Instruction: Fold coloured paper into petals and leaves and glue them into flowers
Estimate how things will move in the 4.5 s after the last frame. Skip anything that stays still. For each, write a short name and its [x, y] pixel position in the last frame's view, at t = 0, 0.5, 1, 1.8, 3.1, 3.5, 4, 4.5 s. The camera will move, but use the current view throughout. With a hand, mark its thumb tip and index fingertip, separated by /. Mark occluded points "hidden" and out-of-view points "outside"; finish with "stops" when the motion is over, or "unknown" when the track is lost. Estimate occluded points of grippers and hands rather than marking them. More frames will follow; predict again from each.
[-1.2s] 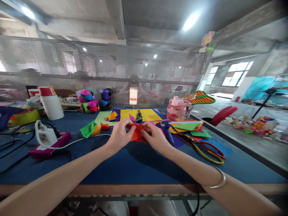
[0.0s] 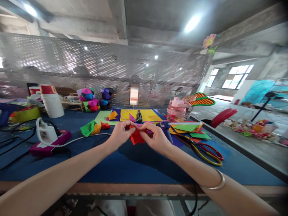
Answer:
red folded paper: [137, 136] [138, 137] [138, 138] [139, 142] [137, 134] [136, 135] [137, 136] [139, 138]
left hand: [136, 129]/[138, 129] [136, 129]/[139, 130] [136, 130]/[139, 130] [136, 134]/[138, 135] [136, 128]/[138, 128] [135, 128]/[137, 129] [135, 130]/[138, 130] [137, 131]/[139, 131]

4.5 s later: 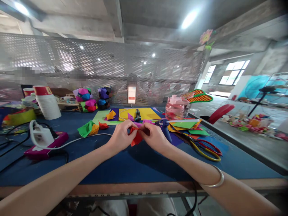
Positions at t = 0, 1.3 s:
red folded paper: [137, 137] [135, 131]
left hand: [135, 130]/[137, 130] [133, 125]/[134, 125]
right hand: [140, 131]/[140, 133] [138, 128]/[138, 127]

